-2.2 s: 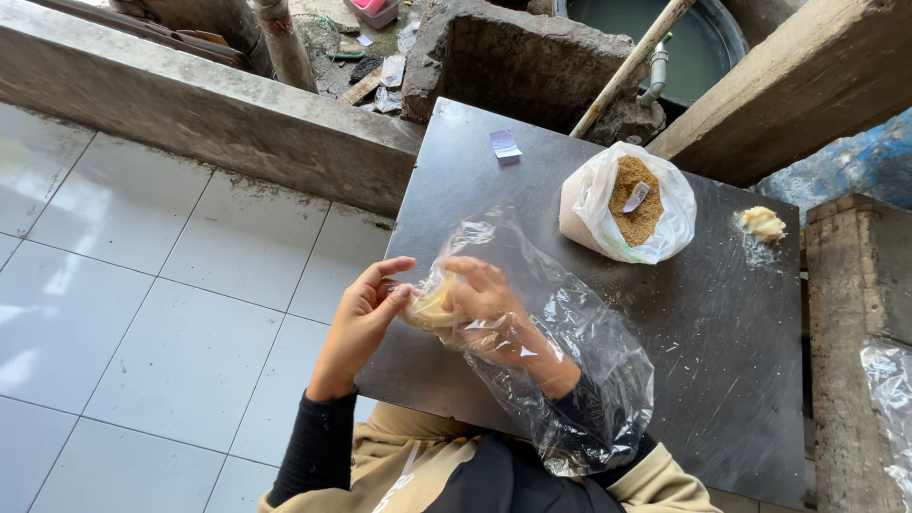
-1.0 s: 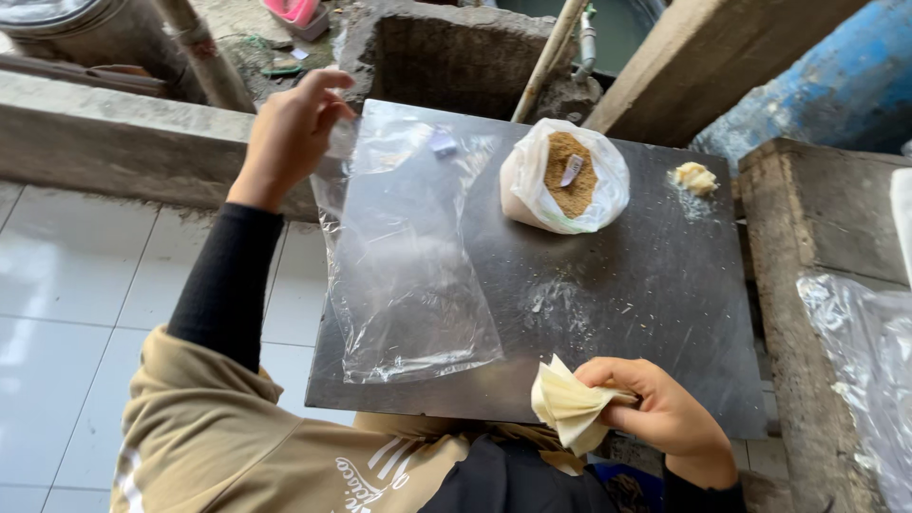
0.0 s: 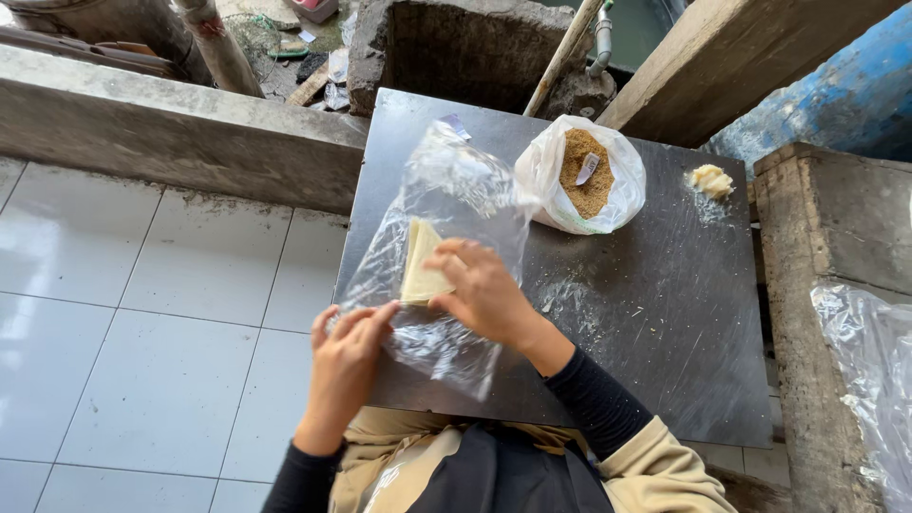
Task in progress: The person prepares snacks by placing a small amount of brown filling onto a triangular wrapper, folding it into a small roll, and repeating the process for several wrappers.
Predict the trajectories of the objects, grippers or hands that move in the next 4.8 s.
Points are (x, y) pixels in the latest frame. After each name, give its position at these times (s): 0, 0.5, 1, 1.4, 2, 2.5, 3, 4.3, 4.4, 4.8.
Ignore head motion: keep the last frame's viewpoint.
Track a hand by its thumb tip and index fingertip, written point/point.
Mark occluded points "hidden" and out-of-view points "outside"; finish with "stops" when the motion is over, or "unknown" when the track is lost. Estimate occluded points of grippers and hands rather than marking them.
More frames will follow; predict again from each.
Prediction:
clear plastic bag: (435, 264) (427, 245) stops
thick stack of triangular wrappers: (423, 266) (413, 259) (410, 256) (410, 256) (407, 244) stops
thin stack of triangular wrappers: hidden hidden hidden hidden (528, 260) (539, 307) (534, 311) (442, 300) (447, 298) (433, 293)
left hand: (373, 338)/(392, 299) (372, 300)/(346, 257) (407, 296)/(365, 250) (398, 292)/(362, 248) (388, 283)/(352, 243) (491, 283)/(538, 282) (506, 296)/(525, 284) (423, 289)/(424, 257) (424, 289)/(424, 260) (495, 333)/(500, 301)
right hand: (431, 299)/(430, 262) (418, 264)/(416, 260) (418, 278)/(412, 268) (419, 288)/(413, 271) (559, 246)/(547, 240) (543, 340)/(539, 329) (552, 344)/(556, 316) (554, 354)/(556, 334) (580, 332)/(577, 309) (701, 185)/(686, 159)

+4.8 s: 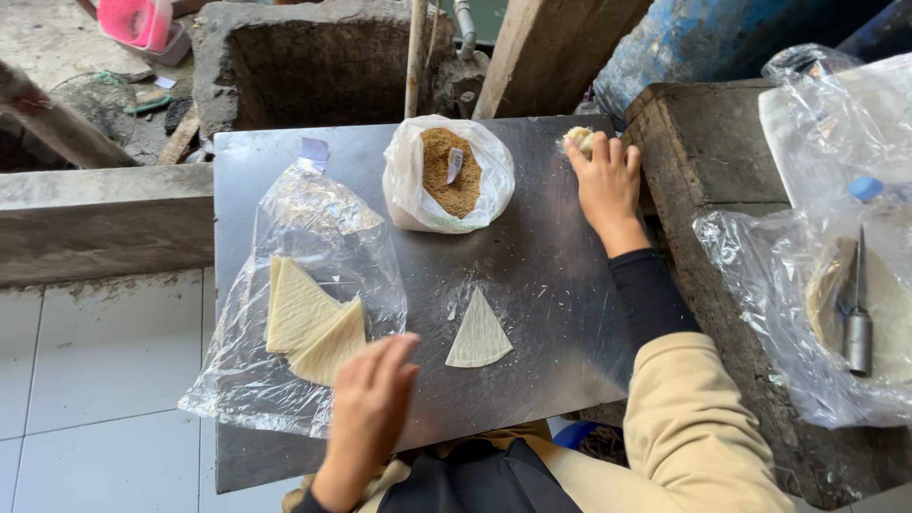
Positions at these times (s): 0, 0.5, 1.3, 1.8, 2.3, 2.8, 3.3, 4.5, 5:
small white paper scoop: (455, 165) (455, 165) (455, 165) (455, 165) (455, 165) (457, 165) (453, 171) (485, 298) (467, 237)
left hand: (413, 370)/(407, 338) (451, 376)/(473, 341) (452, 375)/(471, 345) (457, 380)/(473, 351) (456, 380)/(473, 350) (457, 381)/(474, 352) (457, 377)/(471, 350) (448, 361)/(437, 333) (453, 359)/(437, 326)
right hand: (590, 162)/(570, 139) (595, 157)/(578, 152) (592, 189)/(571, 177) (514, 303)/(480, 293) (501, 304)/(476, 286) (473, 156)/(454, 126) (459, 154)/(437, 139) (502, 293)/(496, 267) (495, 347)/(475, 328)

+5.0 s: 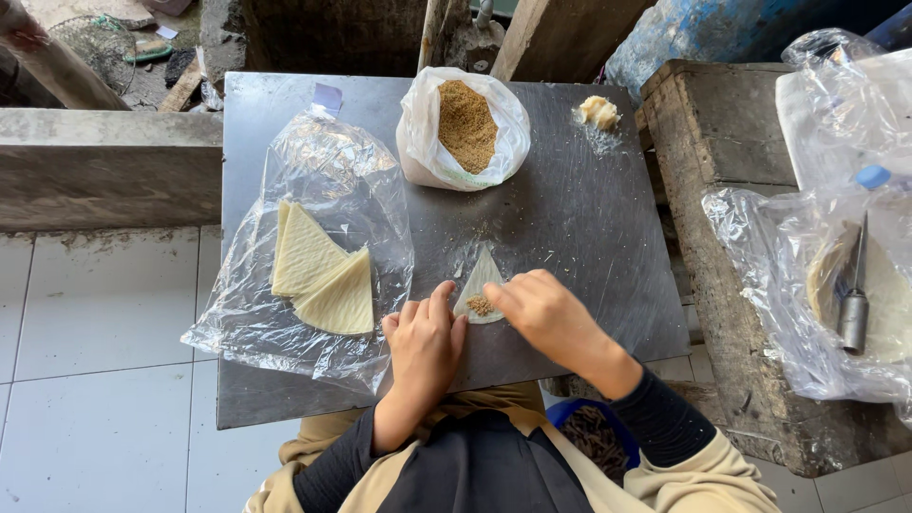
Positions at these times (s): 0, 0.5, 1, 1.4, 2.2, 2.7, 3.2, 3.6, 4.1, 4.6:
small white paper scoop: (485, 199) (472, 144) (468, 129) stops
left hand: (462, 318)/(449, 284) (480, 321)/(475, 290) (482, 312)/(481, 286) (483, 309)/(485, 283) (476, 313)/(485, 286) (471, 313)/(484, 285) (473, 311)/(484, 284) (474, 313)/(487, 283) (482, 304)/(482, 274) (477, 283)/(479, 254)
right hand: (506, 306)/(489, 286) (486, 135)/(486, 116) (524, 289)/(524, 263) (508, 311)/(516, 282) (509, 303)/(517, 270) (514, 308)/(520, 273) (508, 308)/(531, 276) (495, 308)/(508, 277) (493, 297)/(495, 262) (492, 283)/(495, 239)

